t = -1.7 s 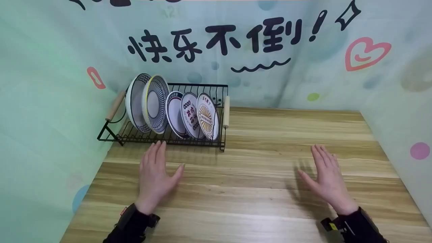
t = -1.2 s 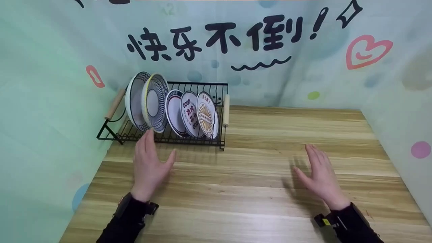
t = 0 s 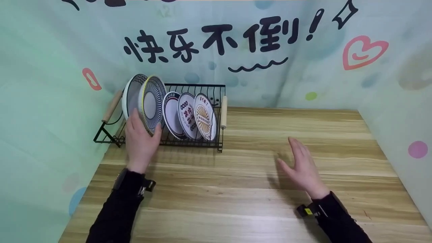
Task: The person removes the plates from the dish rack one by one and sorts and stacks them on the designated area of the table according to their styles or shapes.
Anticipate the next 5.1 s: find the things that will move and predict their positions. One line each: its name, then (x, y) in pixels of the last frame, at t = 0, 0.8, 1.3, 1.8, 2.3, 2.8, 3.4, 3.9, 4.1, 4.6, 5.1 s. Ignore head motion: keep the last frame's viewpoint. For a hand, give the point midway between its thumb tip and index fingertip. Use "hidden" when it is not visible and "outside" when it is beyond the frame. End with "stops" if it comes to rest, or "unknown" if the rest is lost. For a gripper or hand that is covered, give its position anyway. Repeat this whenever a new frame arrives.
yellow-rimmed plate with blue radial stripes: (152, 105) (152, 105) (153, 105) (152, 105) (149, 101) (144, 92) (139, 81) (144, 86) (154, 92) (183, 105) (204, 115)
left hand: (147, 112) (142, 104) (141, 109) (142, 108) (136, 105) (126, 99) (118, 94) (125, 102) (136, 105) (161, 112) (180, 120)
right hand: (283, 144) (275, 139) (270, 137) (263, 134) (258, 136) (258, 136) (253, 127) stops

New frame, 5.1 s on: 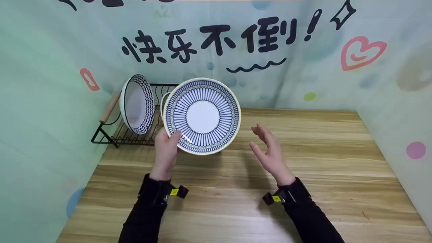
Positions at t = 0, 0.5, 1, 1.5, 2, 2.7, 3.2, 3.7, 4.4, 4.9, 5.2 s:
yellow-rimmed plate with blue radial stripes: (202, 116) (218, 126) (230, 136) (237, 140) (243, 142) (256, 143) (268, 143) (276, 144) (286, 144) (294, 145) (299, 145)
left hand: (178, 121) (193, 128) (204, 134) (211, 137) (219, 138) (216, 146) (204, 148) (186, 149) (175, 150) (168, 151) (165, 150)
right hand: (253, 129) (255, 128) (257, 130) (265, 137) (272, 137) (284, 136) (295, 140) (302, 143) (312, 144) (320, 146) (325, 146)

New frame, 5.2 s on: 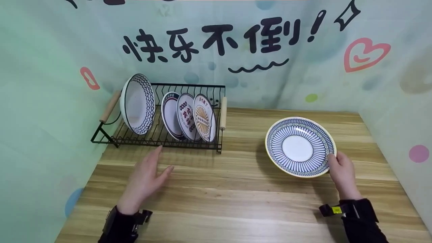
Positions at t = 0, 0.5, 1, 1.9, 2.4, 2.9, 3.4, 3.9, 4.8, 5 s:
yellow-rimmed plate with blue radial stripes: (300, 147) (308, 147) (315, 146) (325, 144) stops
left hand: (166, 151) (156, 151) (149, 149) (145, 144) (141, 137) (136, 128) (134, 123) (133, 121) (128, 118) (128, 116)
right hand: (327, 148) (334, 150) (341, 151) (350, 154) unknown

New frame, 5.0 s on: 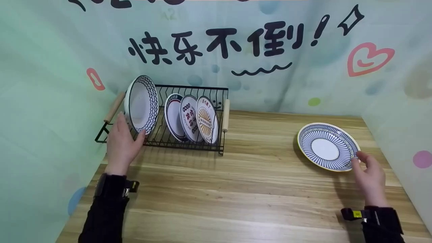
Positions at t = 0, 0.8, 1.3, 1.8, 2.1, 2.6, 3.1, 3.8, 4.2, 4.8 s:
left hand: (132, 117) (130, 110) (131, 103) (131, 103) (131, 100) (129, 99) (127, 107) (128, 109) (128, 111) (121, 108)
right hand: (355, 149) (339, 148) (329, 147) (318, 149) (312, 149) (301, 148) (293, 148) (282, 147) (278, 147) (275, 147)

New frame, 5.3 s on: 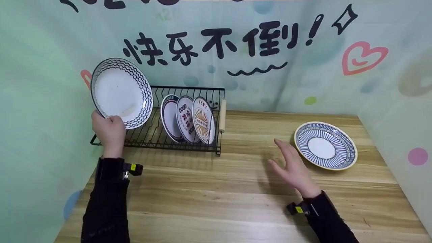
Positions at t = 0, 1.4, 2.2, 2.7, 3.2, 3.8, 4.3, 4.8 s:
white plate with black wavy border: (121, 93) (150, 99) (185, 116) (204, 123) (216, 130) (226, 137) (236, 145) (240, 149)
left hand: (106, 108) (135, 113) (166, 127) (183, 131) (194, 135) (202, 140) (211, 146) (215, 148)

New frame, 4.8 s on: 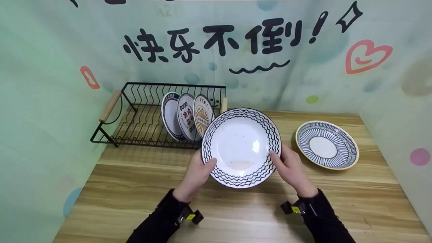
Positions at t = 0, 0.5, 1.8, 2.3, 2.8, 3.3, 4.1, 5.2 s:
white plate with black wavy border: (242, 148) (244, 149) (258, 142) (266, 138) (275, 134) (285, 130) (294, 131) (314, 137)
left hand: (216, 146) (218, 147) (219, 145) (214, 141) (206, 136) (199, 130) (188, 125) (171, 121)
right hand: (268, 147) (272, 146) (288, 139) (295, 138) (303, 135) (311, 134) (318, 136) (338, 144)

